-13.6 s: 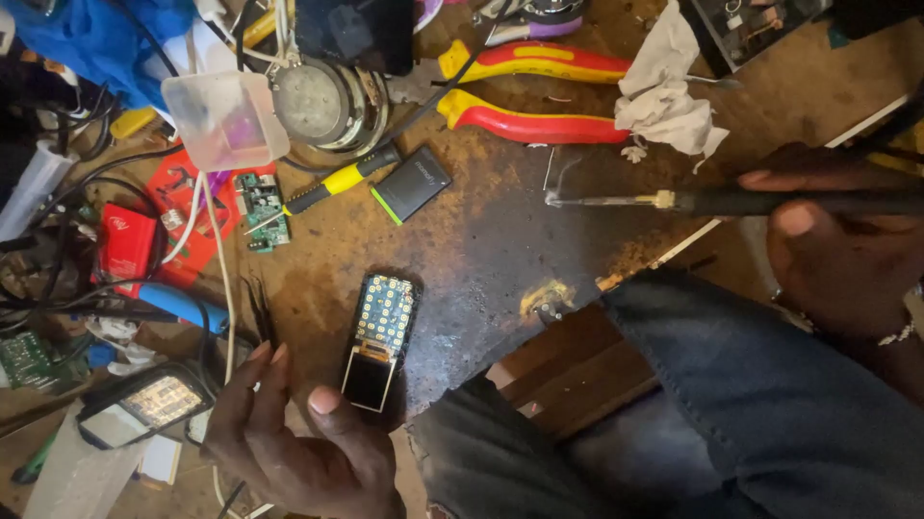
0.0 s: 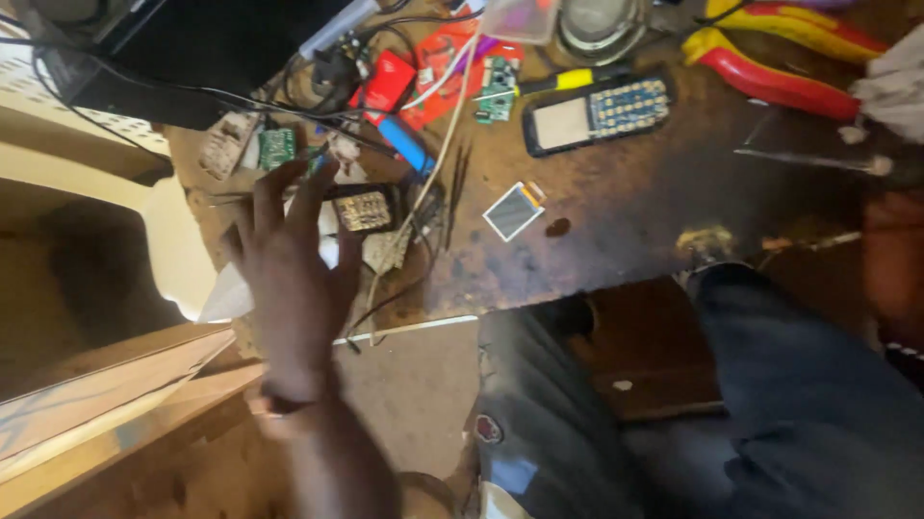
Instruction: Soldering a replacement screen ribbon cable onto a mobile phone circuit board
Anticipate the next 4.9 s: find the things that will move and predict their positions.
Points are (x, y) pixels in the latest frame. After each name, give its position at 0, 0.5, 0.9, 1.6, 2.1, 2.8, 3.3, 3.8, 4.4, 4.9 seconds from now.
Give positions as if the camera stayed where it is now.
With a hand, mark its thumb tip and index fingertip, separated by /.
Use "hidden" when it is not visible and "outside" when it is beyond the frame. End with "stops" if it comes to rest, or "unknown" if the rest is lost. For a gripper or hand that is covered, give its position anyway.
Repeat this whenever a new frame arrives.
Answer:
soldering iron: (884, 166) (902, 188) (878, 184) (863, 189) (856, 187) (900, 221) (843, 213) (686, 137) (672, 166) (679, 170)
opened phone with worn whitish keypad board: (361, 211) (361, 211) (345, 195) (362, 200) (275, 186) (625, 217) (620, 205) (623, 206) (638, 219) (649, 220)
black phone front frame with window: hidden (308, 191) hidden hidden (318, 216) stops
left hand: (341, 236)/(335, 165) (340, 205)/(303, 175) (379, 201)/(343, 169) (378, 201)/(348, 187) (294, 169)/(260, 142) (648, 247)/(620, 176) (616, 244)/(588, 195) (613, 249)/(599, 207) (592, 234)/(599, 213) (329, 204)/(308, 199)
right hand: (898, 201)/(913, 208) outside outside outside outside outside outside (675, 227)/(707, 180) (676, 237)/(668, 212) (672, 228)/(675, 208)

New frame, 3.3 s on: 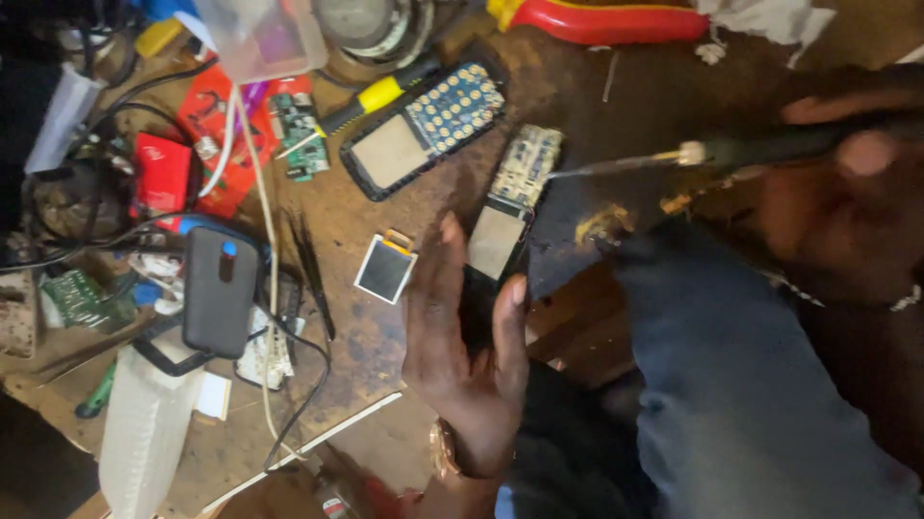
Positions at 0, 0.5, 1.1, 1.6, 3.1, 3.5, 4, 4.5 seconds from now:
soldering iron: (751, 146) (547, 125) (550, 149) (559, 156) (737, 190) (717, 189) (723, 190) (716, 193)
opened phone with worn whitish keypad board: (513, 206) (516, 207) (540, 210) (552, 204) (533, 219) stops
left hand: (516, 280)/(460, 235) (514, 289)/(480, 242) (486, 276)/(482, 250) (144, 365)/(108, 374) (567, 268)/(486, 226) (550, 255)/(475, 224) stops
right hand: (895, 141)/(832, 77) (576, 226)/(587, 183) (585, 223)/(564, 210) (576, 220)/(569, 206) outside/(876, 137) (810, 185)/(758, 158) (827, 180)/(772, 163) (827, 177)/(770, 158)

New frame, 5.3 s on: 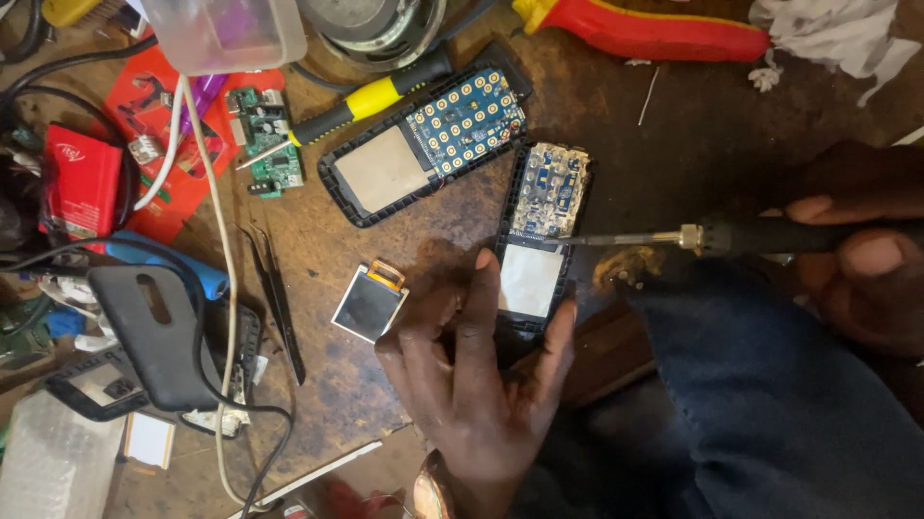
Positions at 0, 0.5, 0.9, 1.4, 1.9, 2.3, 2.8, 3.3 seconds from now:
soldering iron: (744, 236) (744, 230) (740, 233) (737, 231) (734, 232) (734, 231) (769, 232) (734, 228)
right hand: (882, 245)/(801, 207) (871, 244)/(803, 211) (851, 242)/(789, 207) (851, 240)/(791, 202) (851, 246)/(781, 205) (846, 249)/(791, 209) (909, 277)/(883, 250) (853, 249)/(786, 204)

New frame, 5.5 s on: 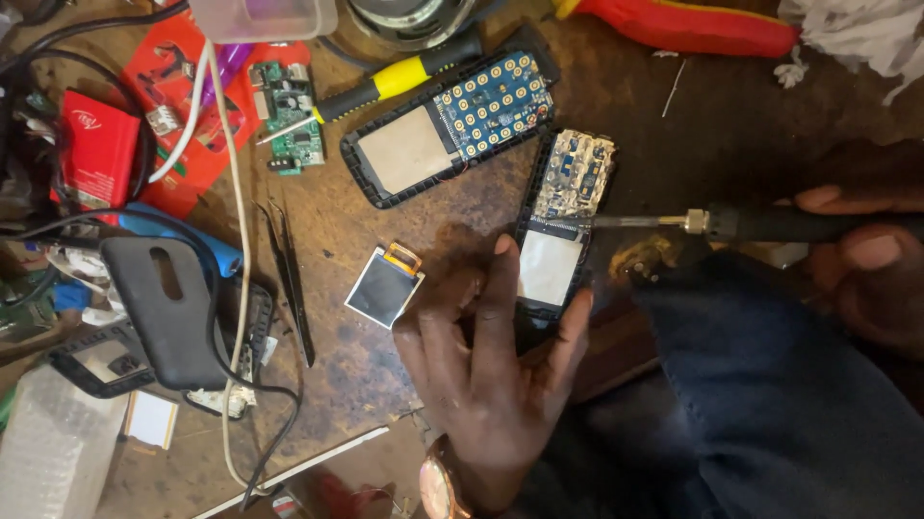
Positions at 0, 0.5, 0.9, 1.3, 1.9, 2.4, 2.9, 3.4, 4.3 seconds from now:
soldering iron: hidden hidden hidden (755, 221) (757, 226) (762, 224) (764, 224) (767, 226) (774, 225)

